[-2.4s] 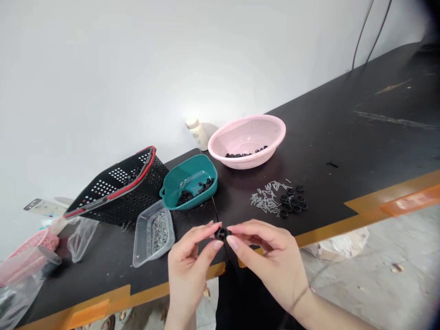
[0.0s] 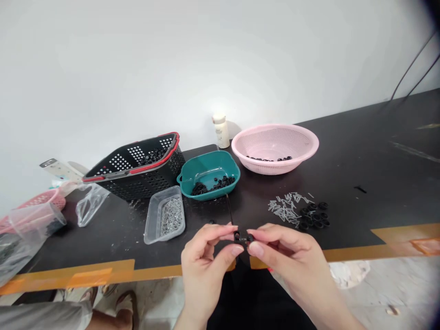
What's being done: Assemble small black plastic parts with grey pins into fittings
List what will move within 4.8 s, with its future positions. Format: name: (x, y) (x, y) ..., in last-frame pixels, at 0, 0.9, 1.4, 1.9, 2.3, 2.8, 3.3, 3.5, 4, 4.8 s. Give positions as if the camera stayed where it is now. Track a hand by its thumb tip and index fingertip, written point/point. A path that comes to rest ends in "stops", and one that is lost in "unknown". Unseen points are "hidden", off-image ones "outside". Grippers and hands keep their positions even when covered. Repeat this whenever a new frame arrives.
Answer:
black plastic fitting: (243, 238) (238, 242) (237, 247) (239, 255) (240, 245) (242, 245) (242, 254) (238, 262) (217, 244) (212, 235)
left hand: (240, 244)/(234, 230) (238, 248)/(231, 232) (238, 251)/(233, 236) (243, 263)/(241, 238) (237, 248)/(243, 235) (242, 250)/(245, 235) (245, 261)/(246, 245) (240, 268)/(242, 254) (218, 248)/(219, 242) (210, 179)/(211, 177)
right hand: (247, 247)/(249, 239) (241, 253)/(240, 249) (241, 255)/(244, 247) (247, 257)/(237, 251) (242, 241)/(241, 242) (245, 240)/(244, 246) (249, 254)/(246, 262) (240, 260)/(243, 271) (258, 225)/(255, 220) (295, 196)/(296, 201)

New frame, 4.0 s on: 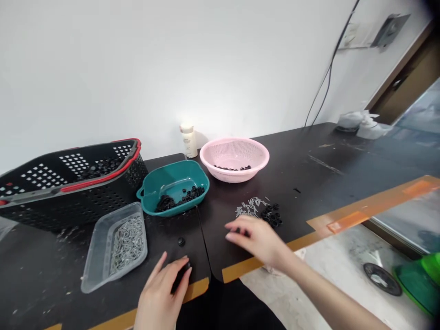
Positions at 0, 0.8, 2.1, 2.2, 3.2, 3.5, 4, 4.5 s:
black plastic fitting: (188, 266) (181, 257) stops
black plastic fitting: hidden hidden hidden (188, 188) (199, 252) (200, 257) (207, 248) (209, 246)
grey pin: hidden hidden hidden hidden hidden (202, 255) (210, 247) (210, 245)
left hand: (189, 272)/(190, 263) (179, 192)/(180, 189) (194, 195)/(190, 195) (191, 192)/(189, 191) (200, 257)/(198, 248) (205, 258)/(200, 257) (204, 248)/(204, 247) (206, 247)/(205, 245)
right hand: (229, 235)/(226, 230) (257, 201)/(257, 205) (232, 226)/(227, 225) (231, 225)/(230, 219) (216, 254)/(222, 264) (213, 254)/(231, 270) (260, 215)/(261, 209) (262, 210)/(262, 208)

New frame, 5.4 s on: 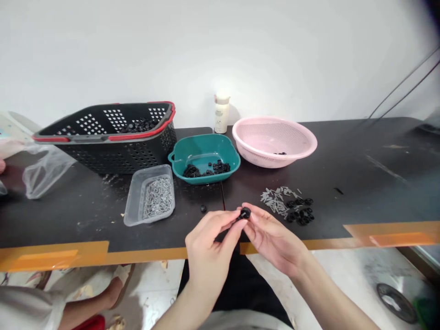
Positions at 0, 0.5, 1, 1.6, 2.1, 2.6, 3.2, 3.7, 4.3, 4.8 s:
black plastic fitting: (241, 215) (239, 216) (233, 214) (232, 216) (229, 220) (230, 229) (229, 225) (228, 222) (229, 216) (231, 220)
black plastic ring: (245, 213) (240, 214) (235, 211) hidden hidden hidden hidden hidden hidden hidden
left hand: (243, 223)/(245, 213) (236, 222)/(240, 213) (233, 221)/(231, 211) (233, 221)/(234, 216) (232, 231)/(229, 212) (224, 233)/(227, 223) (226, 228)/(231, 220) (226, 226)/(230, 217) (227, 221)/(230, 212) (229, 223)/(232, 215)
right hand: (249, 214)/(247, 205) (242, 219)/(243, 211) (240, 210)/(238, 206) (236, 215)/(234, 210) (233, 219)/(229, 204) (232, 235)/(231, 227) (232, 226)/(237, 223) (230, 218)/(229, 234) (232, 218)/(231, 220) (232, 213)/(232, 224)

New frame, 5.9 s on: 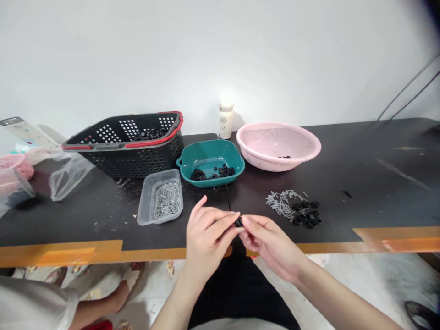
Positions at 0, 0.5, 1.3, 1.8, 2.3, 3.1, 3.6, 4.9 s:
black plastic fitting: (239, 222) (226, 223) (209, 224) stops
black plastic fitting: hidden hidden hidden (245, 227) (228, 245) (224, 248) hidden (233, 246)
grey pin: hidden hidden hidden hidden (236, 239) (227, 247) hidden (237, 245)
left hand: (239, 225)/(240, 217) (239, 236)/(241, 230) (222, 167)/(219, 164) (250, 231)/(247, 219) (238, 252)/(226, 245) (237, 254)/(224, 248) (235, 249)/(228, 253) (241, 251)/(233, 239)
right hand: (243, 216)/(247, 239) (235, 231)/(239, 243) (230, 214)/(224, 207) (275, 189)/(281, 193) (242, 238)/(237, 239) (230, 245)/(226, 251) (235, 255)/(226, 257) (255, 234)/(247, 227)

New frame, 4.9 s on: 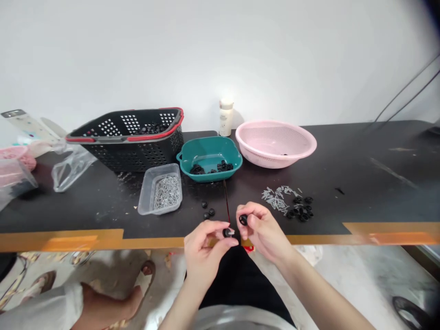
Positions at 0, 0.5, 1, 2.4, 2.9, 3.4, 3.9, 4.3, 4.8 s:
black plastic fitting: (228, 233) (223, 229) (224, 225) (230, 233) (229, 239) (230, 244) (229, 244) (230, 251) (231, 239)
black plastic ring: (243, 219) (225, 222) (223, 224) hidden hidden hidden hidden hidden hidden
left hand: (235, 237)/(228, 227) (228, 232)/(222, 229) (227, 229)/(222, 228) (230, 240)/(228, 225) (233, 245)/(229, 232) (229, 258)/(230, 227) (230, 250)/(231, 237) (232, 256)/(234, 246) (234, 241)/(234, 230)
right hand: (248, 220)/(241, 215) (229, 213)/(222, 219) (222, 217)/(230, 227) (231, 242)/(231, 239) (231, 245)/(225, 237) (230, 243)/(234, 236) (229, 246)/(226, 253) (227, 252)/(226, 263) (227, 238)/(225, 246)

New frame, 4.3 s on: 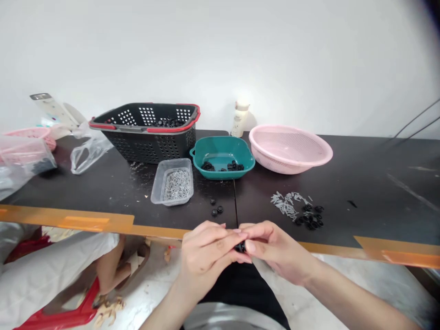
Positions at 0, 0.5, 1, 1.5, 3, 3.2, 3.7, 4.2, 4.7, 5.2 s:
black plastic fitting: (241, 247) (240, 237) (231, 225) (224, 215) stops
small black plastic part: hidden hidden hidden hidden hidden hidden (231, 231) (230, 230) (228, 238) (242, 242)
grey pin: hidden hidden hidden hidden hidden hidden (289, 192) (253, 234) (233, 238) hidden
left hand: (247, 251)/(249, 241) (246, 238)/(246, 227) (228, 162)/(225, 159) (232, 166)/(230, 163) (230, 225)/(231, 232) (230, 229)/(232, 225) (231, 235)/(231, 227) (232, 234)/(229, 226) (232, 242)/(227, 235) (240, 240)/(240, 231)
right hand: (242, 246)/(239, 257) (239, 234)/(235, 242) (234, 210)/(225, 211) (281, 192)/(272, 187) (299, 194)/(300, 196) (300, 194)/(301, 197) (291, 193)/(292, 194) (256, 231)/(256, 234) (242, 239)/(244, 250) (258, 237)/(258, 230)

